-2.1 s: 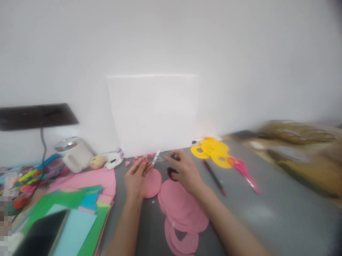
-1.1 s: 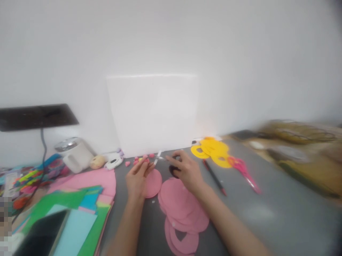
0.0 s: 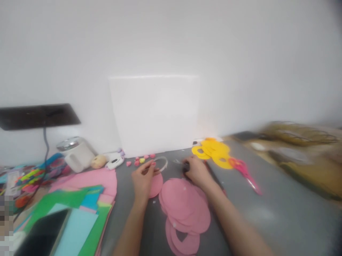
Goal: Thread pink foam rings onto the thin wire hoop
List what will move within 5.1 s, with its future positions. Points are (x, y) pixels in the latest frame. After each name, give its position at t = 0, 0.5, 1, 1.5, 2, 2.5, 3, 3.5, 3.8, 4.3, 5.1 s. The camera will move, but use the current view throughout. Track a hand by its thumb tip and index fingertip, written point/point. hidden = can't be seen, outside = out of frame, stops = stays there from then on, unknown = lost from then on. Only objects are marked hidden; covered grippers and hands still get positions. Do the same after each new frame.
black-handled scissors: (184, 167) (186, 170) (190, 168) (194, 166) (198, 164) stops
small rolled pink paper flower: (153, 164) (156, 166) (164, 168) stops
left hand: (156, 164)/(154, 160) (160, 167)/(158, 163) (167, 168)/(166, 164) (169, 168)/(168, 165) (168, 168)/(167, 165) (167, 168)/(166, 165) (166, 169)/(166, 164) (166, 168)/(166, 164) (167, 169)/(167, 164) stops
right hand: (188, 173)/(182, 164) (186, 164)/(184, 166) (178, 161)/(178, 163) (180, 160)/(180, 162) (179, 163)/(178, 166) (173, 161)/(172, 164) (169, 168)/(166, 169) (168, 168)/(165, 169) (167, 168)/(167, 168) (169, 166)/(169, 167) (169, 166)/(171, 165)

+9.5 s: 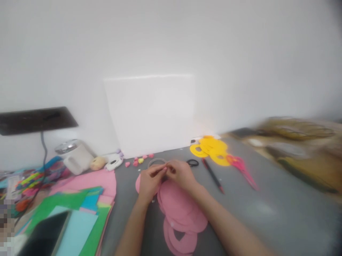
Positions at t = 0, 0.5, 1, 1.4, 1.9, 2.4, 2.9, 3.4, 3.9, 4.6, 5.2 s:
small rolled pink paper flower: (165, 169) (161, 165) (161, 165) (161, 166) (161, 167) (161, 166) (163, 166) (164, 166) (165, 166) (157, 164) (160, 166)
left hand: (166, 170)/(168, 165) (162, 166)/(161, 162) (162, 166)/(161, 162) (163, 167)/(162, 163) (163, 167)/(162, 163) (163, 166)/(162, 162) (164, 168)/(164, 163) (165, 168)/(165, 164) (166, 168)/(166, 165) (157, 164)/(156, 160) (160, 167)/(159, 162)
right hand: (169, 169)/(165, 172) (166, 165)/(166, 164) (166, 165)/(167, 165) (165, 166)/(166, 168) (165, 165)/(166, 167) (166, 165)/(165, 167) (167, 166)/(163, 166) (167, 166)/(163, 166) (166, 167)/(164, 168) (174, 155)/(176, 165) (167, 166)/(163, 167)

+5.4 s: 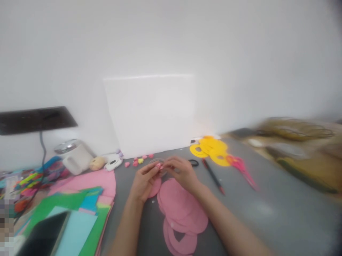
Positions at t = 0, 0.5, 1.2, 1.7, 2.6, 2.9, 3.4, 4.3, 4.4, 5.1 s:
small rolled pink paper flower: (160, 166) (161, 166) (162, 168) (161, 167) (162, 164) (161, 164) (163, 166) (162, 166) (163, 164) (166, 158)
left hand: (160, 167)/(160, 162) (160, 167)/(160, 163) (162, 169)/(163, 165) (161, 168)/(161, 164) (160, 165)/(162, 162) (160, 166)/(161, 162) (162, 167)/(163, 165) (159, 165)/(161, 164) (154, 162)/(155, 161) (133, 162)/(135, 159)
right hand: (167, 167)/(163, 169) (167, 167)/(163, 169) (165, 168)/(165, 169) (164, 168)/(160, 167) (163, 168)/(160, 163) (164, 167)/(160, 163) (166, 166)/(162, 167) (163, 169)/(163, 166) (165, 167)/(165, 165) (167, 159)/(167, 158)

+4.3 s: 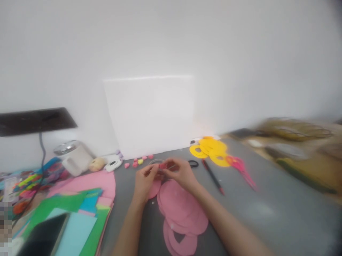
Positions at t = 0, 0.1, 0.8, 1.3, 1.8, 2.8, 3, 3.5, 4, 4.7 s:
small rolled pink paper flower: (162, 166) (163, 165) (166, 159) (155, 155) stops
left hand: (159, 165)/(161, 165) (154, 163)/(155, 161) (133, 163)/(135, 160) (133, 164)/(134, 160) (133, 164)/(134, 160) (132, 164)/(135, 160) (131, 163)/(135, 161) (141, 161)/(144, 160) (144, 162)/(148, 162) (152, 163)/(155, 164)
right hand: (163, 170)/(163, 167) (164, 168)/(165, 165) (166, 160)/(167, 159) (155, 158)/(157, 157) (162, 156)/(156, 152) (165, 158)/(161, 158) (166, 166)/(165, 167) (172, 177)/(169, 177) (176, 190)/(178, 185) (178, 185)/(173, 177)

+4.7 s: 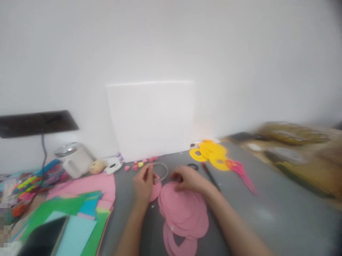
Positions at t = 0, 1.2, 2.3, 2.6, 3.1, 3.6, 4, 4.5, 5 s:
pink spiral-cut paper circle: (175, 201) (174, 191) (161, 165) (158, 166) (162, 168) (181, 169) (167, 178) (159, 181) (157, 184)
left hand: (152, 166)/(156, 167) (170, 184)/(173, 182) (153, 166)/(153, 166) (153, 165)/(152, 166) (155, 167)/(153, 166) (154, 169)/(155, 160) (161, 176)/(162, 164) (159, 169)/(157, 173) (160, 171)/(159, 175)
right hand: (178, 188)/(173, 180) (180, 195)/(171, 184) (173, 166)/(170, 161) (171, 173)/(168, 165) (168, 180)/(162, 174) (190, 152)/(186, 151) (170, 165)/(171, 168) (172, 164)/(164, 169) (167, 173)/(163, 172)

